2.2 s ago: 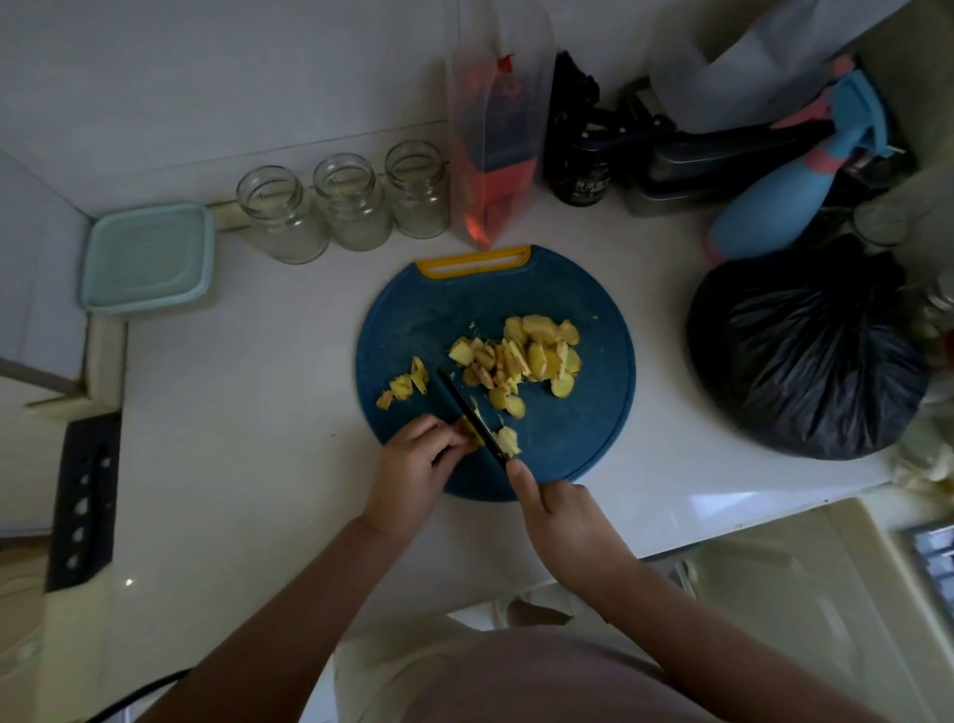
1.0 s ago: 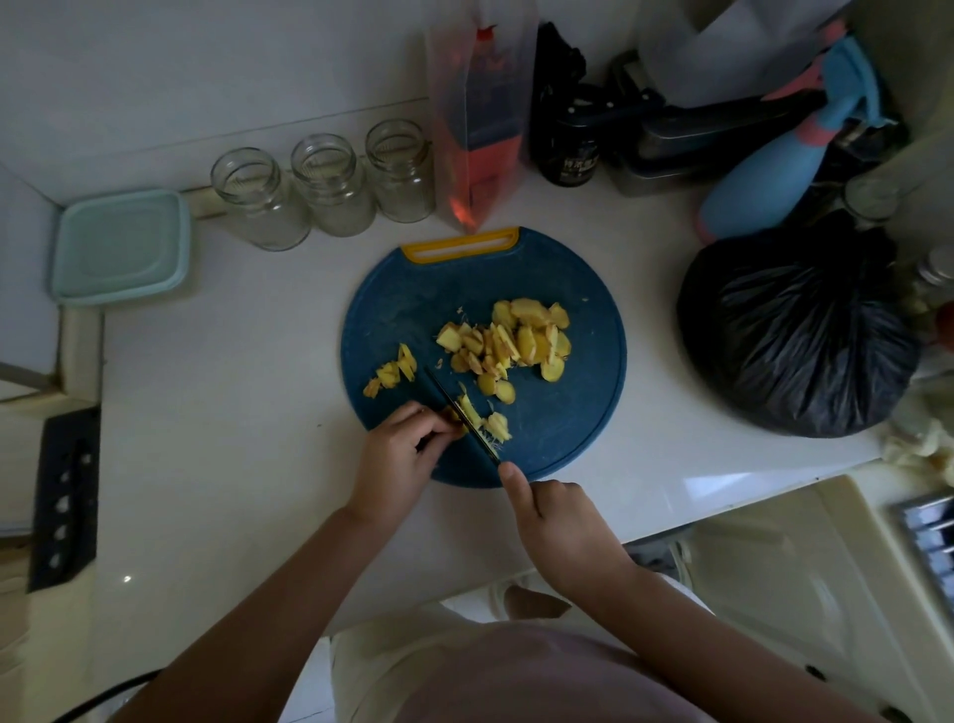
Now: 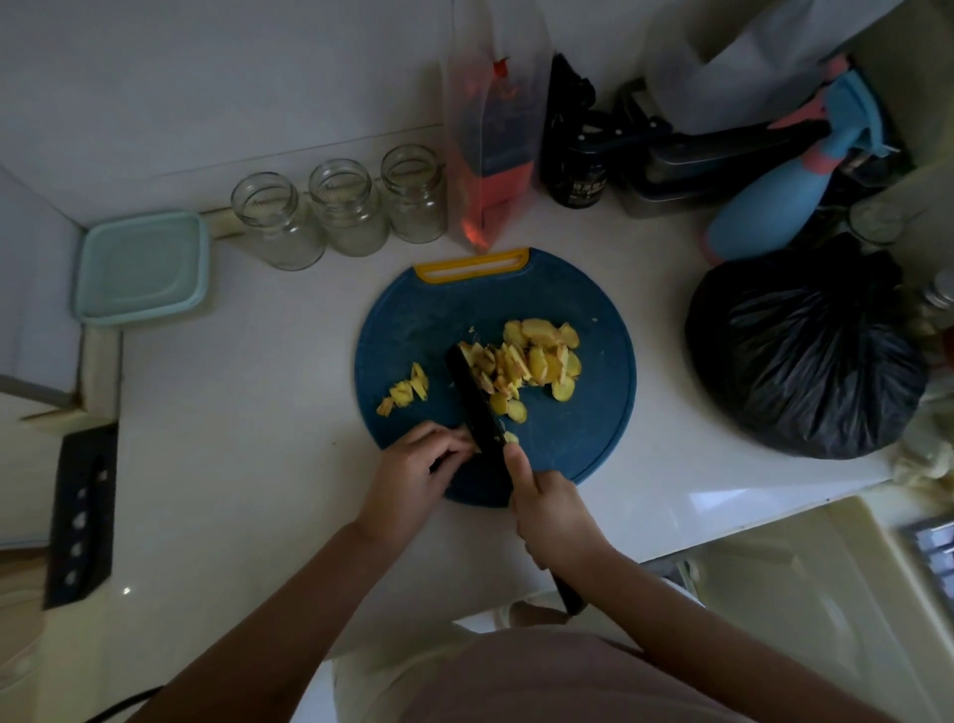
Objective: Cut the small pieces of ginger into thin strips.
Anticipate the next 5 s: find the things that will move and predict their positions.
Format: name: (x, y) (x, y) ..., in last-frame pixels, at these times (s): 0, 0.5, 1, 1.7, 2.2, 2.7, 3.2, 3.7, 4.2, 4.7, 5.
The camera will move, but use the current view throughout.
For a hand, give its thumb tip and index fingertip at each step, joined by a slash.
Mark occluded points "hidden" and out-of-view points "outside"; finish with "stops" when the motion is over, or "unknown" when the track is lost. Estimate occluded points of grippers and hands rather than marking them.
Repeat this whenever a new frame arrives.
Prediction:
black kitchen knife: (501, 453) (502, 460) (494, 459) (496, 457) (498, 467) (496, 464) (474, 443) (536, 394) (540, 412) (531, 400) (520, 399)
small bunch of ginger pieces: (471, 437) (473, 431) (479, 426) (477, 431) (478, 430) (484, 427) (481, 423) (492, 429) (434, 415) (421, 417) (421, 417)
left hand: (464, 453)/(466, 445) (463, 447)/(465, 445) (462, 441)/(460, 450) (462, 449)/(462, 446) (463, 449)/(459, 446) (460, 450)/(461, 446) (460, 441)/(458, 446) (525, 465)/(505, 427) (451, 408)/(436, 404) (415, 412)/(431, 332) (445, 440)/(465, 372)
right hand: (505, 441)/(518, 514) (511, 462)/(534, 525) (497, 461)/(517, 523) (497, 436)/(514, 506) (500, 458)/(527, 525) (498, 467)/(505, 521) (479, 441)/(497, 498) (537, 367)/(564, 444) (538, 383)/(569, 459) (488, 410)/(562, 426) (474, 424)/(530, 410)

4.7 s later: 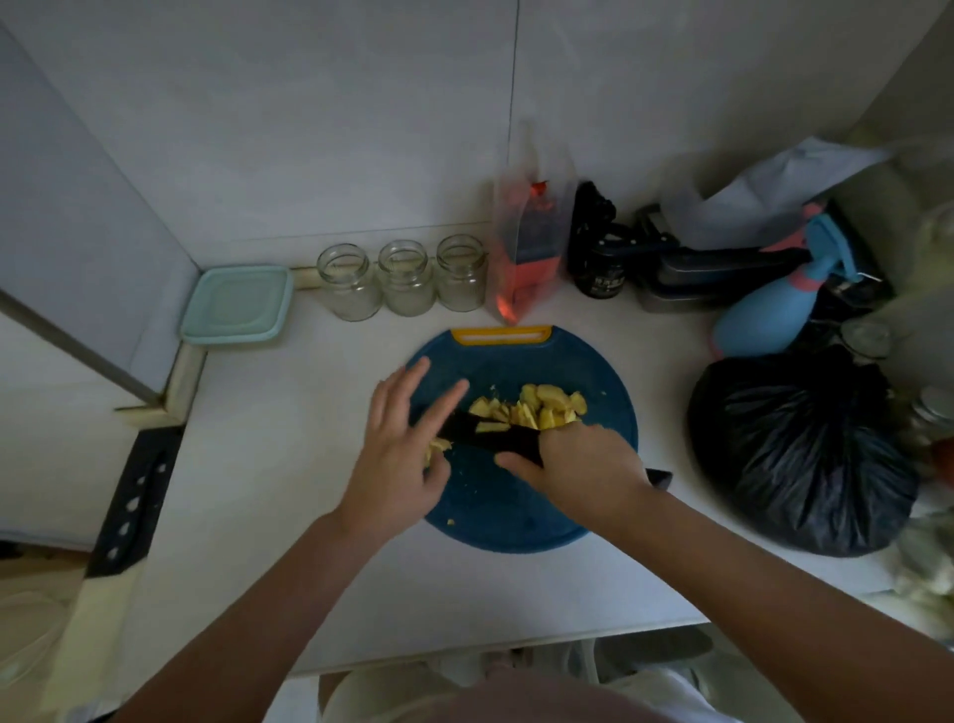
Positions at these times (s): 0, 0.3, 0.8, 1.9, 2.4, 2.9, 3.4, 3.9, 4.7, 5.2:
black kitchen knife: (534, 446) (525, 445) (584, 413) (560, 469) (545, 506) (581, 455) (592, 433) (595, 442) (596, 439) (598, 447)
squarish ginger slice: (480, 407) (480, 407) (480, 407) (472, 406) (472, 457) (480, 460) stops
stack of long ginger slices: (552, 397) (552, 397) (552, 397) (552, 397) (552, 397) (552, 397) (552, 397) (533, 392) (517, 388) (517, 492)
left hand: (434, 445)/(456, 377) (456, 478)/(481, 418) (442, 417)/(441, 421) (475, 402)/(469, 404) (473, 468)/(467, 467) (482, 459)/(475, 457) (521, 421)/(538, 400) (530, 416)/(530, 405) (520, 385)/(526, 370) (520, 501)/(520, 496)
right hand: (495, 449)/(558, 473) (482, 461)/(533, 458) (565, 419)/(631, 450) (563, 448)/(583, 518) (547, 491)/(572, 562) (587, 440)/(599, 510) (599, 415)/(596, 483) (600, 426)/(596, 493) (602, 423)/(598, 491) (605, 429)/(602, 503)

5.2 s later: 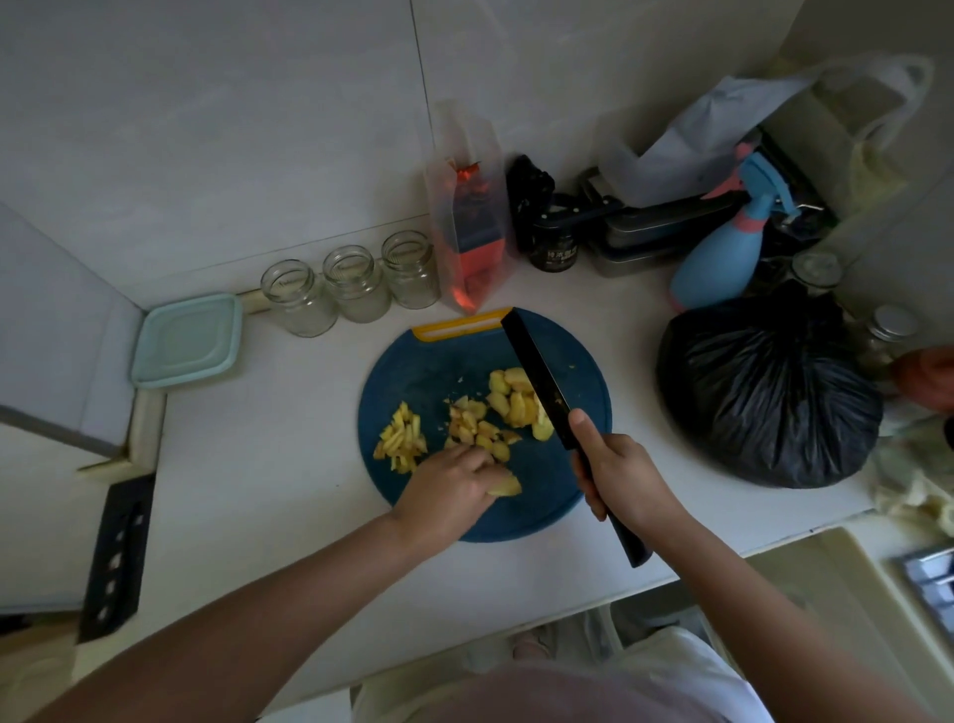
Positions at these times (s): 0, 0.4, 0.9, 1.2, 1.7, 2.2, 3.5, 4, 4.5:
black kitchen knife: (566, 428) (577, 445) (575, 463) (584, 469) (570, 474) (539, 528) (527, 480) (522, 478) (519, 491)
stack of long ginger slices: (499, 483) (493, 494) (500, 497) (499, 499) (498, 498) (434, 515) (471, 459) stops
left hand: (502, 492)/(502, 487) (468, 476)/(471, 460) (492, 501)/(490, 468) (503, 521)/(497, 474) (503, 524)/(495, 486) (434, 542)/(431, 501) (464, 481)/(462, 442) (480, 464)/(470, 449) (473, 466)/(467, 463)
right hand: (570, 409)/(578, 482) (582, 424)/(592, 498) (581, 448)/(590, 517) (590, 454)/(597, 521) (575, 458)/(584, 525) (535, 500)/(568, 554) (531, 473)/(551, 534) (525, 480)/(551, 538) (524, 486)/(552, 543)

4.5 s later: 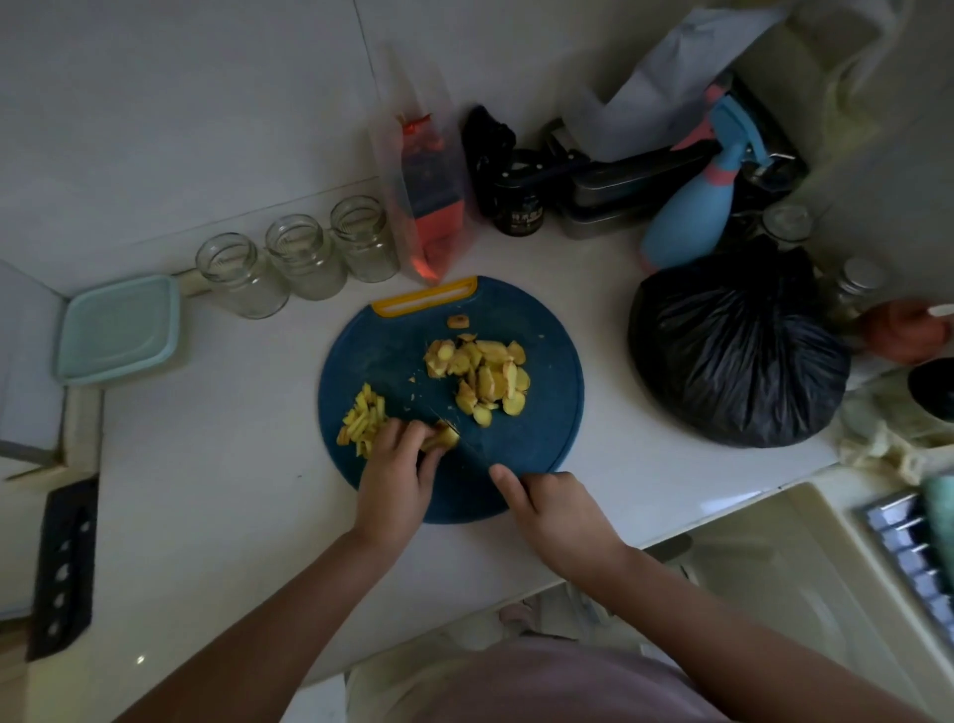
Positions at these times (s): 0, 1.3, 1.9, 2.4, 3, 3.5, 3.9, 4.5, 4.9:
black kitchen knife: (489, 470) (467, 440) (456, 429) (460, 449) (459, 456) (449, 437) (439, 429) (450, 436) (450, 431)
right hand: (493, 464)/(524, 519) (468, 438)/(501, 494) (457, 413)/(479, 464) (464, 445)/(500, 499) (462, 451)/(504, 510) (457, 437)/(482, 482) (444, 427)/(477, 481) (433, 406)/(477, 467) (462, 429)/(464, 379)

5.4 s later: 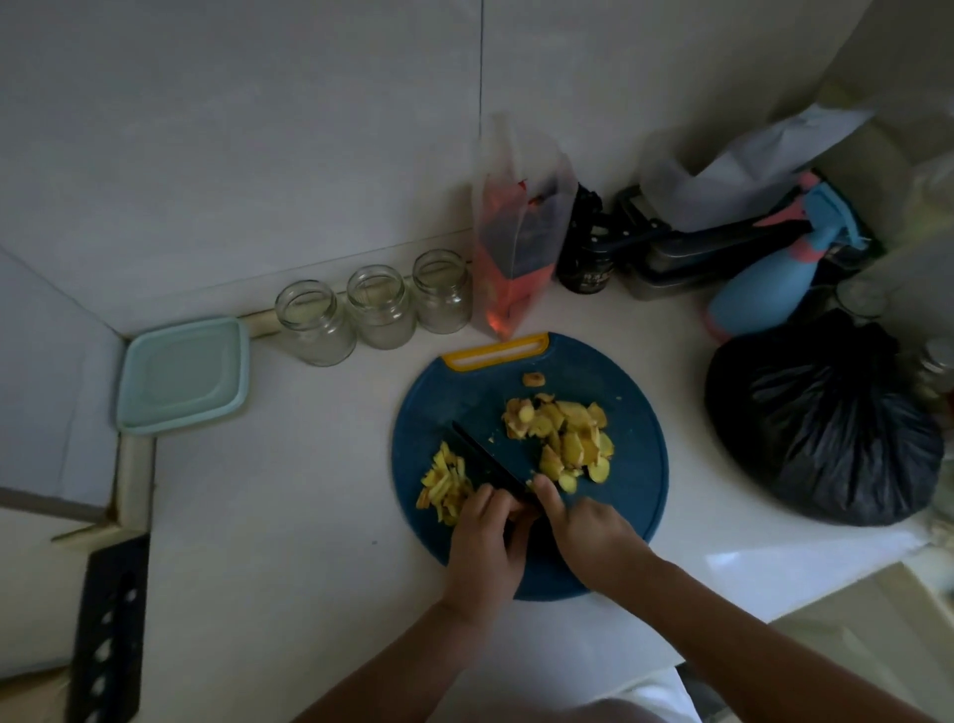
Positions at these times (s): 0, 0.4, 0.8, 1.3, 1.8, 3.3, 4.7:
right hand: (551, 525)/(528, 462) (552, 522)/(543, 466) (558, 524)/(562, 513) (553, 525)/(554, 489) (548, 510)/(548, 484) (559, 539)/(552, 478) (582, 500)/(580, 509)

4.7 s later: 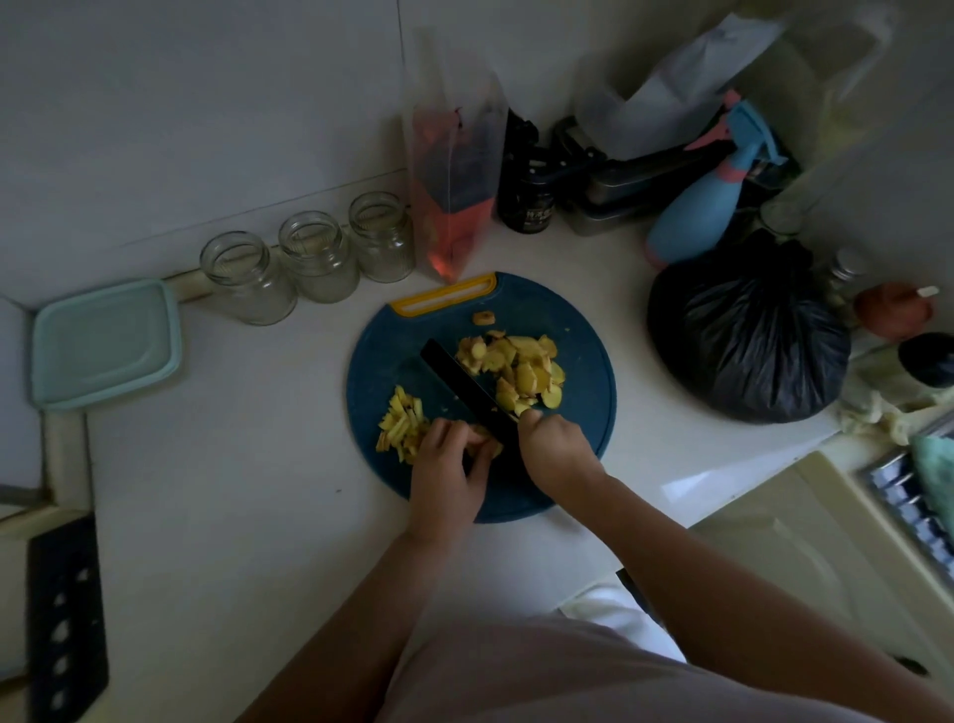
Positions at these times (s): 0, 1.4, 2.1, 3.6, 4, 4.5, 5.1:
black kitchen knife: (508, 431) (523, 443) (505, 464) (487, 444) (470, 432) (495, 449) (492, 449)
left hand: (491, 442)/(476, 449) (493, 455)/(477, 441) (477, 449)/(470, 429) (478, 441)/(468, 456) (472, 445)/(463, 453) (479, 441)/(468, 450) (477, 441)/(472, 453)
right hand: (537, 426)/(535, 435) (523, 441)/(553, 500) (508, 476)/(540, 516) (484, 444)/(528, 497) (466, 426)/(501, 479) (495, 458)/(532, 507) (489, 448)/(523, 505)

